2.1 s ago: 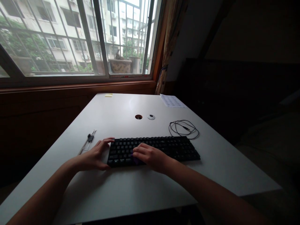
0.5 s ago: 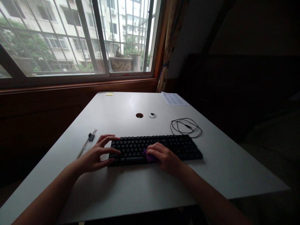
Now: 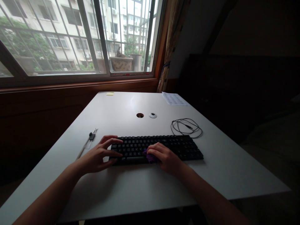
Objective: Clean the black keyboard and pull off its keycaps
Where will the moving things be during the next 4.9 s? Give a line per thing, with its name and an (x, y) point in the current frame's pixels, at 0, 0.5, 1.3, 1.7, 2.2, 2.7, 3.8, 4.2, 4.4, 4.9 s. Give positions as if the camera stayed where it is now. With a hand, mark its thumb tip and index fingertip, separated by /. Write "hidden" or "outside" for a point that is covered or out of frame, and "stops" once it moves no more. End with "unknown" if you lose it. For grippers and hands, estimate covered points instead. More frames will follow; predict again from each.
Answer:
purple cleaning cloth: (150, 156) (144, 155) (125, 160) (127, 159) (134, 149) (126, 162) (132, 153) (126, 161) (127, 160) (140, 151)
right hand: (157, 156)/(147, 155) (151, 155)/(141, 152) (130, 156)/(123, 157) (133, 156)/(121, 158) (138, 150)/(128, 148) (130, 158)/(125, 158) (136, 152)/(126, 152) (129, 158)/(125, 157) (131, 159)/(123, 157) (142, 152)/(132, 151)

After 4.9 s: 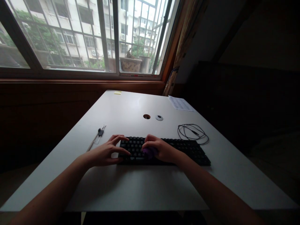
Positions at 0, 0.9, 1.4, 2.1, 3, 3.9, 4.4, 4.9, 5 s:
purple cleaning cloth: (149, 151) (130, 160) (167, 160) (215, 165) (202, 161) (188, 158) (201, 163) (223, 160) (216, 155)
left hand: (121, 159)/(130, 156) (119, 165)/(128, 138) stops
right hand: (151, 152)/(142, 150) (134, 162)/(130, 162) (174, 160)/(164, 160) (218, 168)/(208, 161) (206, 163)/(197, 158) (194, 161)/(183, 153) (207, 165)/(196, 159) (231, 168)/(219, 156) (224, 162)/(213, 150)

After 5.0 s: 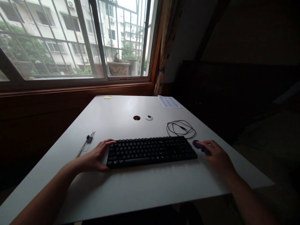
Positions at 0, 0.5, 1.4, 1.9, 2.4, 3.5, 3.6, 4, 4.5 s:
purple cleaning cloth: (201, 147) (142, 136) (141, 139) (186, 139) (198, 141) (115, 151) (117, 151) (143, 148) (164, 147)
right hand: (207, 152)/(197, 143) (146, 136)/(139, 134) (146, 138)/(139, 140) (190, 141)/(181, 139) (198, 143)/(192, 139) (120, 151)/(113, 151) (124, 151)/(117, 152) (147, 148)/(139, 149) (167, 146)/(160, 147)

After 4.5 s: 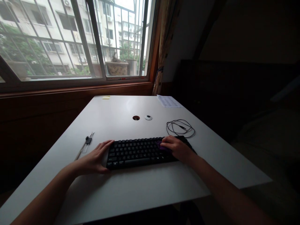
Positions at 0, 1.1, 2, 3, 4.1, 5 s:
purple cleaning cloth: (164, 146) (192, 145) (166, 139) (128, 150) (171, 146) (192, 146)
right hand: (167, 146)/(160, 147) (195, 147)/(187, 144) (168, 141)/(161, 137) (129, 155)/(127, 156) (170, 150)/(171, 150) (189, 147)/(187, 145)

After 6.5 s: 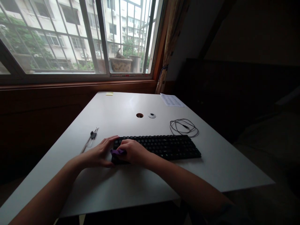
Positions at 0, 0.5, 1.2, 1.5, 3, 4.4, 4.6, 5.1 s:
purple cleaning cloth: (119, 153) (132, 150) (163, 148) (178, 148) (203, 148) (114, 164) (128, 165) (158, 162)
right hand: (117, 157)/(117, 155) (132, 156)/(131, 154) (162, 152)/(163, 154) (176, 152)/(174, 152) (201, 151)/(199, 150) (120, 162)/(121, 163) (131, 164)/(131, 163) (159, 163)/(156, 161)

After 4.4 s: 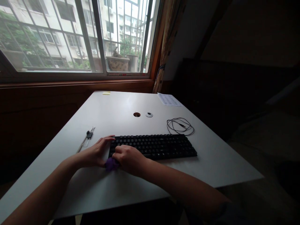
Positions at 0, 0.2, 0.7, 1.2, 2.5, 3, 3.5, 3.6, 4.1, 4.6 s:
purple cleaning cloth: (111, 164) (124, 164) (155, 161) (178, 156) (203, 147) (195, 147) (188, 139) (184, 137) (179, 138) (177, 140)
right hand: (117, 161)/(117, 162) (128, 163)/(127, 162) (156, 161)/(153, 159) (178, 158)/(173, 154) (200, 149)/(198, 146) (193, 147)/(193, 147) (186, 139)/(186, 140) (183, 138)/(183, 139) (178, 139)/(176, 137) (180, 142)/(176, 137)

